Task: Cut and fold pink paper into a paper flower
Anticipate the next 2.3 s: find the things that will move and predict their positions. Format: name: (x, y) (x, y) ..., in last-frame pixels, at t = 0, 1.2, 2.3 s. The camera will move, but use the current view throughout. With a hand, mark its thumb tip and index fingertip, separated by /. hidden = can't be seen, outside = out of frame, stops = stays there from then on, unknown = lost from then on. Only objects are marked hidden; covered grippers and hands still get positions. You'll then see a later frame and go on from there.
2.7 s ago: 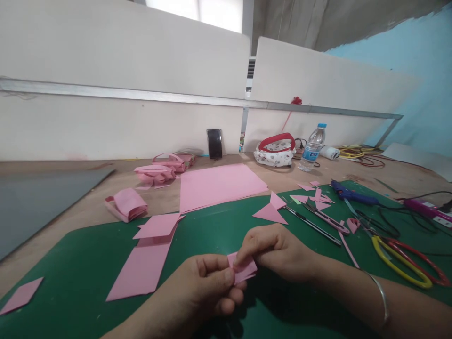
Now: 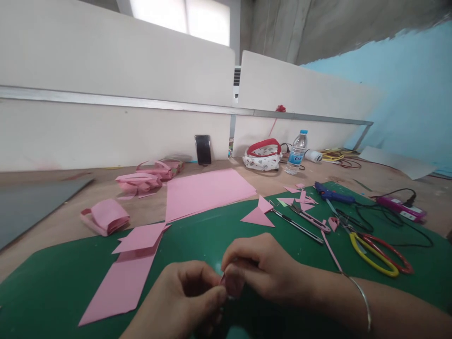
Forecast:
small folded pink paper: (232, 283) (219, 257) (222, 264)
right hand: (230, 271)/(223, 282) (222, 269)/(216, 257) (226, 276)/(215, 271)

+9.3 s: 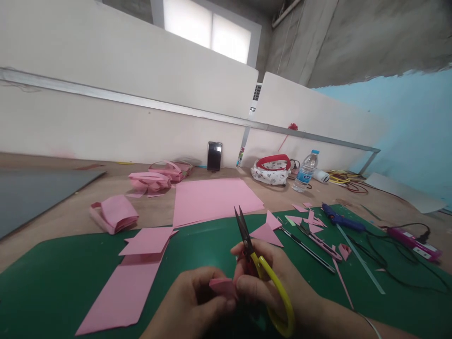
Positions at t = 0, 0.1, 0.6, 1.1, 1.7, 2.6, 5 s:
small folded pink paper: (223, 286) (222, 283) (225, 282) (228, 305) (228, 300) (208, 261) (219, 269)
scissors with yellow and red handles: (260, 266) (261, 267) (260, 271) (261, 268) (258, 266) (245, 276) (260, 275)
left hand: (235, 306)/(226, 310) (236, 300)/(225, 308) (239, 281)/(228, 304) (239, 266)/(230, 326) (238, 264)/(226, 324) (227, 269)/(223, 270) (236, 274)/(230, 284)
right hand: (235, 289)/(232, 257) (234, 292)/(233, 258) (233, 300)/(233, 263) (234, 291)/(234, 261) (237, 288)/(234, 261) (234, 323)/(231, 277) (247, 301)/(236, 272)

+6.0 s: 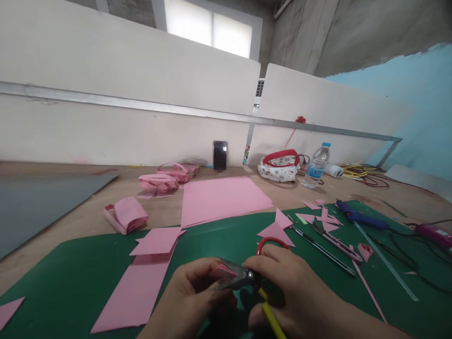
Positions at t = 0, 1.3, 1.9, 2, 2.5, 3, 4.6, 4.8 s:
small folded pink paper: (224, 270) (225, 272) (223, 273) (223, 272) (222, 273) (222, 275) (221, 278) (216, 280)
scissors with yellow and red handles: (259, 284) (259, 288) (258, 289) (258, 290) (258, 292) (261, 291) (274, 290) (275, 288)
left hand: (240, 292)/(237, 289) (243, 285)/(235, 293) (242, 293)/(237, 295) (240, 297)/(237, 295) (236, 300)/(238, 294) (243, 286)/(241, 299) (241, 285)/(231, 308) (229, 277)/(220, 308)
right hand: (247, 329)/(244, 280) (246, 338)/(255, 293) (236, 332)/(257, 298) (233, 331)/(257, 297) (233, 336)/(258, 300) (238, 333)/(265, 301) (257, 325)/(280, 295) (260, 327)/(277, 288)

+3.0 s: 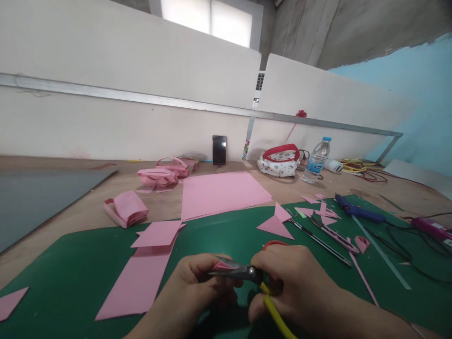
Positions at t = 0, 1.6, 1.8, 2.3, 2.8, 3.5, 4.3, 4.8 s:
small folded pink paper: (222, 266) (222, 268) (217, 270) (221, 279) (221, 282) (225, 290) (228, 262) (246, 279)
scissors with yellow and red handles: (261, 281) (273, 279) (274, 278) (269, 283) (271, 285) (280, 278) (299, 242) (306, 229)
left hand: (243, 276)/(241, 288) (241, 275)/(231, 296) (229, 268)/(220, 296) (228, 288)/(226, 309) (233, 292)/(227, 310) (233, 297)/(233, 311) (240, 277)/(243, 268) (252, 298)/(265, 275)
right hand: (238, 319)/(264, 290) (257, 312)/(279, 284) (260, 314)/(276, 278) (255, 325)/(273, 283) (257, 327)/(279, 288) (261, 310)/(285, 282) (267, 232)/(261, 230) (249, 265)/(246, 269)

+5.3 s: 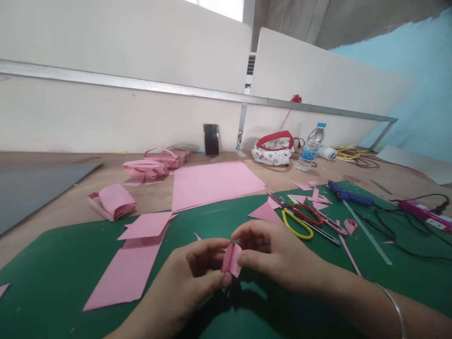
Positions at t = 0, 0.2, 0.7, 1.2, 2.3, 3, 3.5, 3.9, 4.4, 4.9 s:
small folded pink paper: (232, 259) (233, 256) (228, 261) (224, 258) (222, 254) (224, 254) (220, 254) (208, 240) (203, 237) (217, 256)
scissors with yellow and red handles: (296, 216) (296, 216) (296, 216) (296, 216) (296, 216) (296, 216) (296, 216) (295, 217) (291, 194) (250, 234)
left hand: (236, 277)/(238, 249) (236, 264)/(236, 238) (233, 275)/(235, 237) (227, 257)/(222, 270) (229, 255)/(223, 265) (234, 254)/(230, 256) (233, 248)/(222, 262) (219, 232)/(211, 247) (216, 233)/(212, 240) (233, 254)/(225, 263)
right hand: (234, 261)/(230, 249) (250, 263)/(231, 244) (246, 263)/(228, 244) (237, 262)/(226, 237) (232, 257)/(233, 257) (238, 255)/(236, 256) (246, 240)/(245, 239) (290, 216)/(290, 208) (295, 202)/(287, 187) (228, 266)/(228, 227)

